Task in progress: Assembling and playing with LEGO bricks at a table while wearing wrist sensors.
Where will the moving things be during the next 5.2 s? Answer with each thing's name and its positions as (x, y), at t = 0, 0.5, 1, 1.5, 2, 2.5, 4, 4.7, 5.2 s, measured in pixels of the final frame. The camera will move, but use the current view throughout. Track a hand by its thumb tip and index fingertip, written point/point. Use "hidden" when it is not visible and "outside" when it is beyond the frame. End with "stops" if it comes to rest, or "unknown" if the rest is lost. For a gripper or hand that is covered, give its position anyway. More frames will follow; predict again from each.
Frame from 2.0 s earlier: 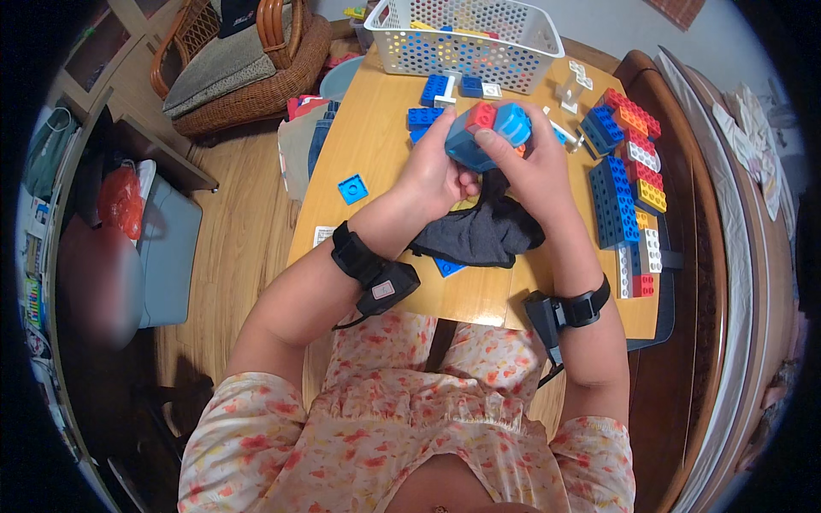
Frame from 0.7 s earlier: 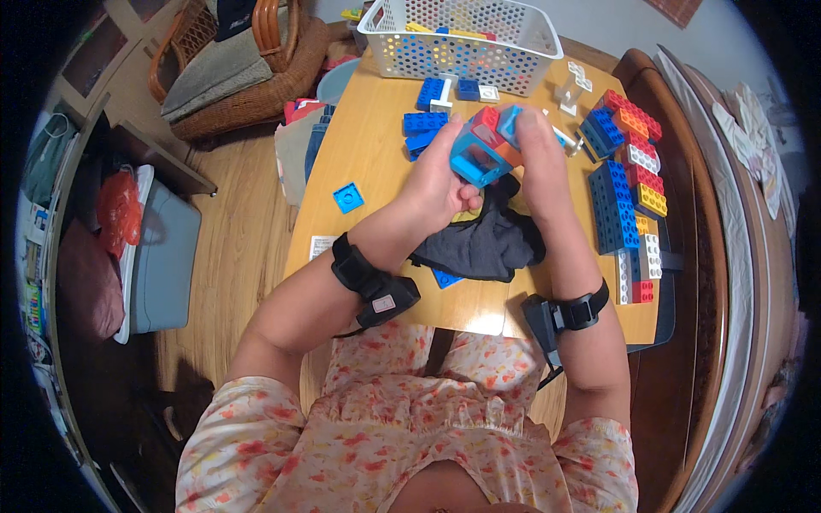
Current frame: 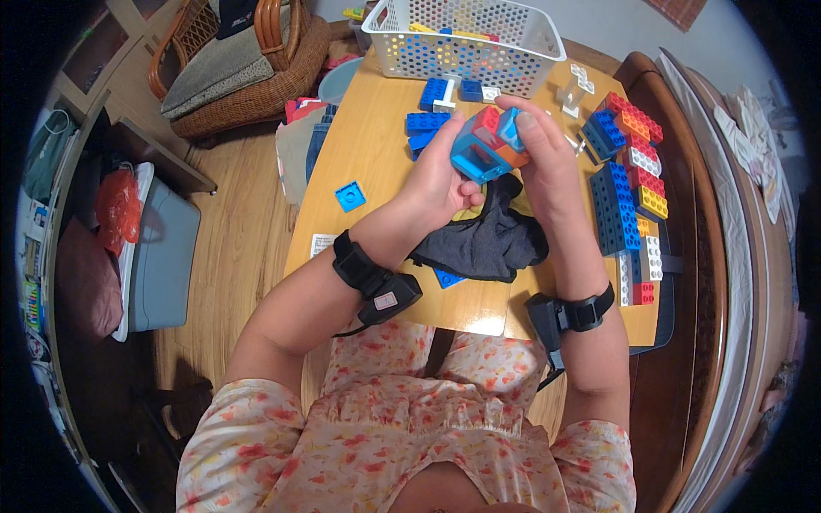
light blue, red and orange brick assembly: (489, 144) (487, 129) (557, 109) (678, 231) (648, 202) (659, 215) stops
grey and yellow cloth: (488, 240) (488, 240) (488, 240) (488, 240) (488, 240) (488, 240) (479, 238) (508, 149) (510, 147)
blue 2x4 brick: (426, 123) (426, 123) (426, 123) (426, 123) (426, 123) (426, 123) (464, 138) (450, 117) (484, 135)
blue 2x4 brick: (419, 141) (419, 141) (419, 141) (419, 141) (419, 141) (419, 141) (468, 161) (454, 199) (454, 199)
left hand: (452, 110)/(492, 136) (447, 113)/(487, 130) (445, 107)/(479, 132) (457, 109)/(483, 133) (459, 109)/(484, 134) (469, 112)/(493, 139) (465, 137)/(452, 123) (468, 135)/(462, 110) (487, 133)/(490, 116)
right hand: (526, 110)/(498, 98) (490, 133)/(500, 102) (579, 109)/(594, 81) (668, 232)/(680, 219) (656, 214)/(668, 191) (525, 141)/(536, 105) (483, 231)/(475, 201) (517, 122)/(527, 95) (514, 112)/(519, 96)

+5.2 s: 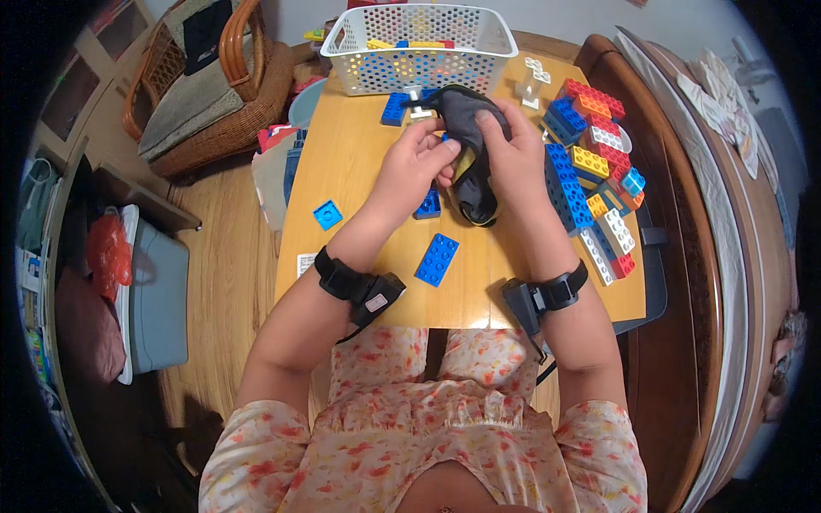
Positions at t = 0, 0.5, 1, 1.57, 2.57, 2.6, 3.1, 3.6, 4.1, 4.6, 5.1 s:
grey and yellow cloth: (472, 147) (468, 155) (459, 172) (472, 168) (466, 167) (465, 166) (482, 170) (448, 164) (460, 161) (456, 158) (476, 150)
blue 2x4 brick: (448, 140) (442, 155) (428, 159) (441, 145) (429, 139) (427, 138) (451, 158) (402, 132) (396, 131) (413, 139) (433, 156)
left hand: (450, 138)/(452, 121) (440, 121)/(462, 136) (416, 111)/(441, 132) (451, 126)/(463, 143) (407, 109)/(440, 117) (405, 108)/(439, 117) (463, 140)/(464, 157) (414, 116)/(423, 118) (434, 126)/(428, 125) (387, 103)/(423, 116) (416, 118)/(450, 131)
right hand: (474, 114)/(477, 98) (469, 122)/(466, 103) (443, 142)/(446, 111) (464, 124)/(471, 108) (461, 131)/(466, 123) (457, 136)/(462, 125) (471, 124)/(479, 105) (432, 163)/(440, 128) (474, 119)/(478, 101) (457, 144)/(459, 116) (465, 134)/(467, 105)

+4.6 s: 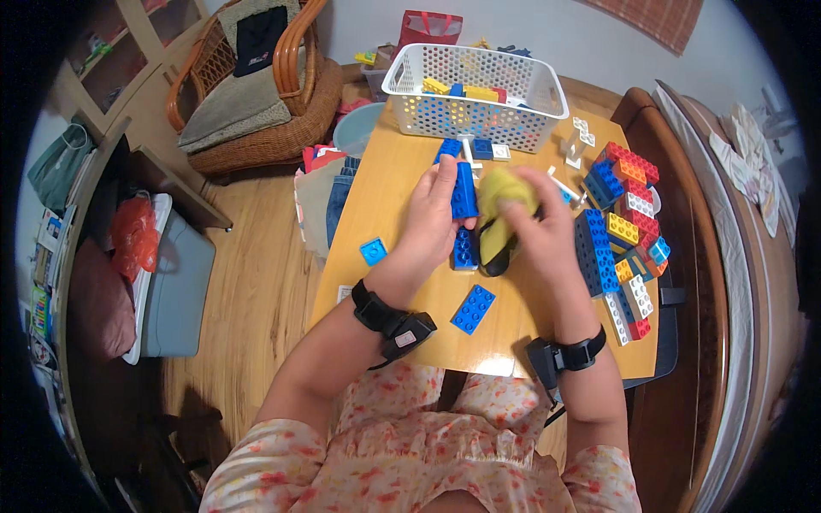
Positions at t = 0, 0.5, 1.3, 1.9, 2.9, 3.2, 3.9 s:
grey and yellow cloth: (500, 212) (521, 205) (534, 214) (497, 219) (494, 220) (493, 226) (522, 219)
blue 2x4 brick: (463, 190) (479, 208) (492, 209) (470, 221) (473, 217) (477, 207) (487, 184)
left hand: (444, 152)/(474, 167) (468, 169)/(498, 184) (506, 224)/(504, 196) (465, 180)/(485, 182) (460, 166)/(487, 181) (455, 159)/(480, 174) (472, 171)/(485, 170)
right hand: (504, 200)/(509, 173) (513, 192)/(517, 164) (523, 191)/(530, 175) (483, 220)/(489, 189) (498, 200)/(506, 182) (478, 221)/(481, 199) (518, 187)/(527, 173)

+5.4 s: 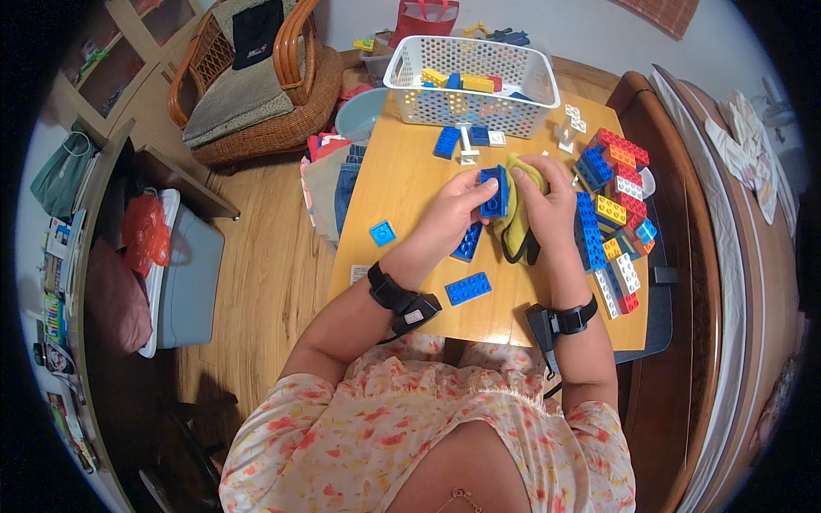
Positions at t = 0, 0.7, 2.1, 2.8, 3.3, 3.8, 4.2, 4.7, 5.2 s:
grey and yellow cloth: (520, 208) (516, 208) (513, 242) stops
blue 2x4 brick: (493, 191) (490, 194) (494, 178) (497, 183) (495, 179) (497, 180) (491, 181) (493, 191) (507, 169)
blue 2x4 brick: (467, 241) (467, 241) (471, 183) (477, 195) (477, 191) (477, 188) (478, 187) (482, 188) (507, 179)
left hand: (488, 174)/(496, 170) (481, 174)/(491, 168) (495, 177)/(481, 152) (463, 160)/(477, 156) (471, 166)/(477, 148) (483, 171)/(481, 150) (483, 171)/(478, 149) (486, 171)/(480, 157) (495, 180)/(492, 154)
right hand: (516, 172)/(522, 162) (510, 177)/(517, 164) (504, 171)/(498, 161) (492, 200)/(485, 172) (500, 180)/(503, 149) (487, 190)/(504, 151) (486, 194)/(497, 153) (474, 203)/(488, 158) (500, 178)/(512, 146)

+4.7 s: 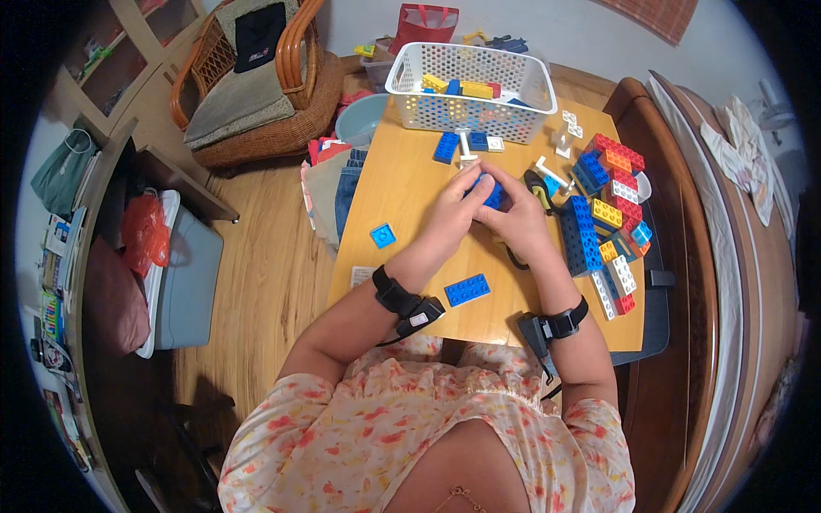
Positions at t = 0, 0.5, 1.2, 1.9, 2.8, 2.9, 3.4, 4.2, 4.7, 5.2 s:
blue 2x4 brick: (493, 194) (507, 173) (513, 167) (505, 165) (503, 160) (496, 162) (488, 167) (477, 182) (477, 189) (482, 189)
blue 2x4 brick: (482, 191) (507, 182) (510, 179) (502, 175) (499, 179) (492, 174) (481, 177) (474, 192) (474, 199) (481, 197)
blue 2x4 brick: (446, 147) (446, 147) (452, 146) (458, 223) (460, 170) (468, 175) (474, 186) (473, 204) (472, 209) (479, 203)
left hand: (486, 175)/(480, 161) (495, 183)/(493, 158) (470, 176)/(461, 149) (488, 185)/(469, 149) (469, 162)/(455, 140) (476, 168)/(464, 145) (480, 174)/(473, 152) (478, 182)/(474, 167) (477, 187)/(476, 171) (488, 200)/(481, 172)
right hand: (474, 206)/(488, 161) (500, 181)/(511, 150) (509, 171)/(521, 152) (498, 181)/(511, 153) (506, 173)/(507, 160) (504, 175)/(504, 159) (498, 179)/(496, 162) (482, 199)/(487, 169) (482, 206)/(483, 179) (523, 187)/(530, 166)

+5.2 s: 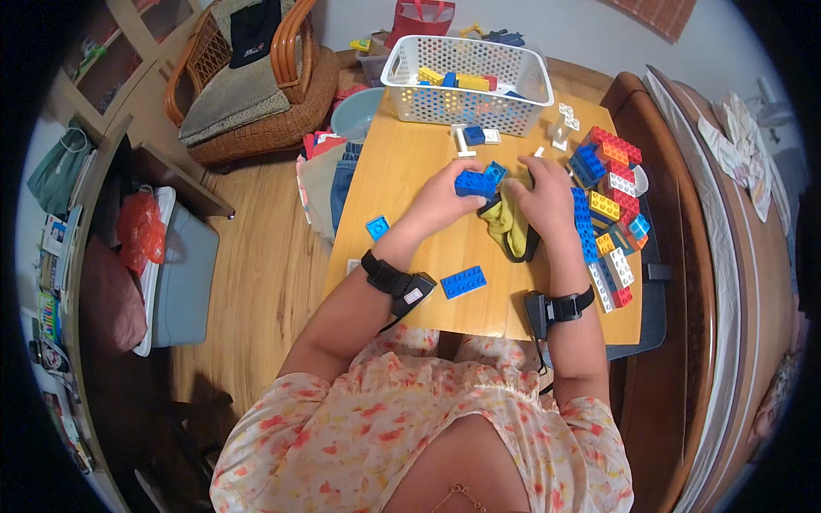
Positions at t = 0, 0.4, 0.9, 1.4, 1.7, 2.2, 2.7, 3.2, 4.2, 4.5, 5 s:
grey and yellow cloth: (511, 223) (489, 224) stops
blue 2x4 brick: (476, 181) (449, 149) (458, 155) (489, 173) (471, 159) (491, 168) (484, 174) (483, 175) (485, 180) (480, 162) (465, 158)
blue 2x4 brick: (475, 189) (457, 160) (467, 167) (489, 186) (473, 171) (485, 177) (477, 183) (480, 185) (485, 188) (480, 172) (464, 170)
blue 2x4 brick: (473, 195) (466, 171) (477, 178) (491, 200) (477, 183) (475, 187) (474, 191) (482, 197) (485, 194) (481, 184) (464, 183)
flat blue 2x4 plate: (463, 282) (463, 282) (463, 282) (463, 282) (463, 282) (497, 200) (493, 171) (489, 170) (485, 171) (480, 151) (467, 149)
left hand: (483, 192)/(475, 163) (461, 153)/(443, 133) (471, 161)/(455, 139) (493, 184)/(482, 155) (482, 166)/(471, 149) (491, 183)/(484, 159) (494, 192)/(489, 167) (491, 180)/(489, 168) (476, 163)/(481, 160) (478, 162)/(472, 157) (462, 150)/(464, 160)
right hand: (517, 178)/(524, 157) (493, 177)/(494, 155) (513, 188)/(508, 171) (514, 173)/(517, 159) (492, 214)/(491, 198) (505, 203)/(505, 176) (503, 182)/(498, 163) (501, 183)/(496, 165) (502, 167)/(494, 159) (505, 164)/(507, 151) (522, 180)/(517, 157)

